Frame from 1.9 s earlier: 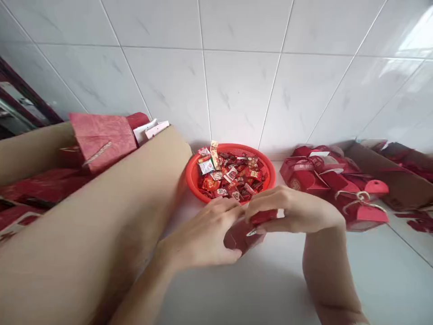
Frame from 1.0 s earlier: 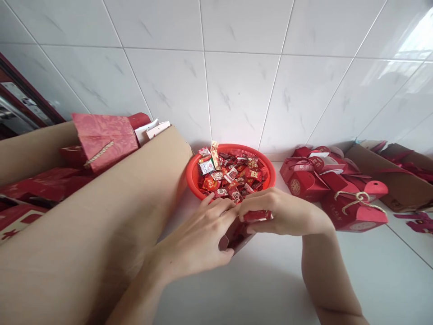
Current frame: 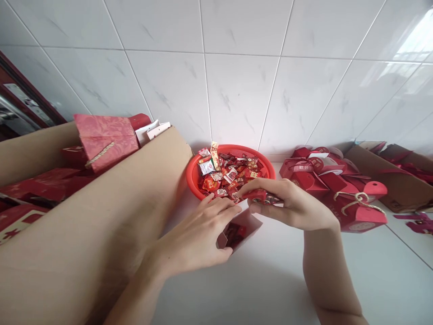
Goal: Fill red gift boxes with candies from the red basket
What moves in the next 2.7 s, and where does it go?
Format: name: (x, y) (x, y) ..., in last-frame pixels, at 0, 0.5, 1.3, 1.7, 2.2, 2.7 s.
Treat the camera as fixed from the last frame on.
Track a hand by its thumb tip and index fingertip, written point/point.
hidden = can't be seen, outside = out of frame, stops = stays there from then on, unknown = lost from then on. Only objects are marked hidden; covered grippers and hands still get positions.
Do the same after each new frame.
handful of red wrapped candies: (260, 198) (248, 224) hidden hidden hidden hidden
left hand: (222, 241)/(248, 210) (231, 240)/(244, 227) (221, 234)/(246, 208) (222, 241)/(250, 216) (223, 225)/(244, 206) (227, 219)/(235, 193)
right hand: (253, 207)/(241, 199) (254, 230)/(246, 233) (256, 213)/(254, 211) (252, 223)/(247, 225) (259, 216)/(250, 196) (250, 206)/(250, 207)

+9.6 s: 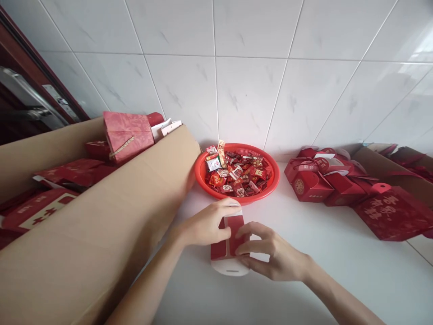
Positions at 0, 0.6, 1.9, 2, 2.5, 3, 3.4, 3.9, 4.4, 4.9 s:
red gift box with rounded flaps and white interior: (229, 246) (221, 242) (222, 232) stops
handful of red and white wrapped candies: hidden hidden hidden hidden (244, 168) (254, 160) (256, 160) (255, 160) (255, 161) (249, 161)
left hand: (227, 230)/(246, 221) (209, 246)/(229, 206) (221, 188)/(226, 184) (224, 177)/(227, 175) (237, 166)/(237, 166) (224, 175)/(226, 173) (226, 179)/(229, 168) (229, 164)/(228, 152) (233, 170)/(237, 160) (239, 162)/(239, 153)
right hand: (242, 261)/(234, 262) (226, 262)/(230, 237) (260, 173)/(256, 172) (256, 173)/(251, 171) (238, 170)/(238, 169) (247, 159)/(251, 161) (248, 162)/(252, 160) (249, 161)/(249, 161) (248, 163)/(250, 163) (246, 166)/(248, 159)

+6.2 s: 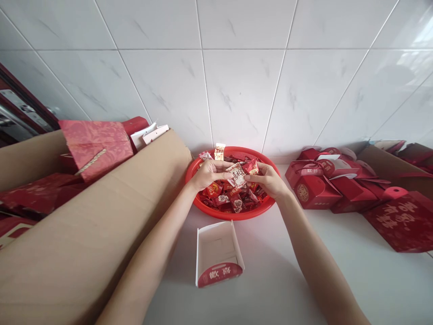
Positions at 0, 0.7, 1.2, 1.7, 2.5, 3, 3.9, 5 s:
handful of red and white wrapped candies: (245, 171) (244, 171) (244, 173) (246, 172) (246, 172) (245, 172) (257, 169) (261, 168)
left hand: (235, 177)/(237, 166) (235, 178)/(235, 171) (235, 175)/(238, 168) (237, 182)/(239, 170) (237, 169)/(231, 178) (238, 179)/(232, 181) (218, 191)/(223, 178) (234, 176)/(238, 178)
right hand: (244, 178)/(247, 172) (242, 180)/(241, 174) (235, 181)/(243, 170) (240, 178)/(243, 170) (241, 175)/(243, 170) (241, 178)/(241, 170) (253, 173)/(253, 169) (262, 173)/(258, 168)

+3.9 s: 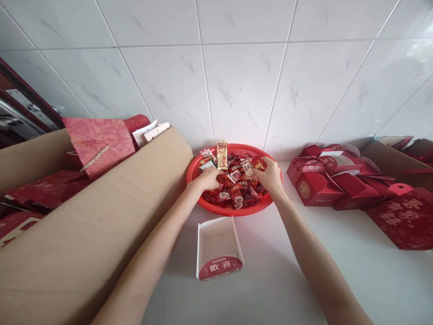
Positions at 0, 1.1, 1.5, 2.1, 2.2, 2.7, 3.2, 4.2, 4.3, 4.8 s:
handful of red and white wrapped candies: (257, 165) (261, 164) (262, 163) (263, 162) (262, 162) (257, 164) (257, 163) (260, 159) (261, 159) (266, 159)
left hand: (218, 187)/(224, 175) (235, 173)/(239, 175) unknown
right hand: (253, 170)/(254, 166) (262, 169)/(259, 165) (259, 168)/(258, 166) (256, 164)/(257, 166) (254, 163)/(256, 165) (246, 167)/(247, 164) (245, 171)/(247, 163) (254, 160)/(254, 157) (255, 158)/(256, 157) (260, 157)/(262, 156)

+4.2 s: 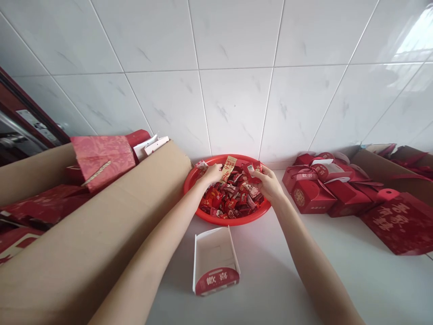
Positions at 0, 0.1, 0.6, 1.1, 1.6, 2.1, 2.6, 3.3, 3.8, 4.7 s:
handful of red and white wrapped candies: (255, 170) (256, 169) (261, 170) (259, 171) (258, 170) (259, 170) (257, 171) (259, 170) (259, 169) (268, 167)
right hand: (249, 170)/(250, 168) (250, 169)/(251, 167) (255, 168)/(257, 167) (253, 168)/(255, 167) (253, 169)/(255, 167) (252, 169)/(255, 168) (252, 170)/(254, 168) (252, 170)/(255, 169) (253, 169)/(256, 168) (264, 164)/(267, 165)

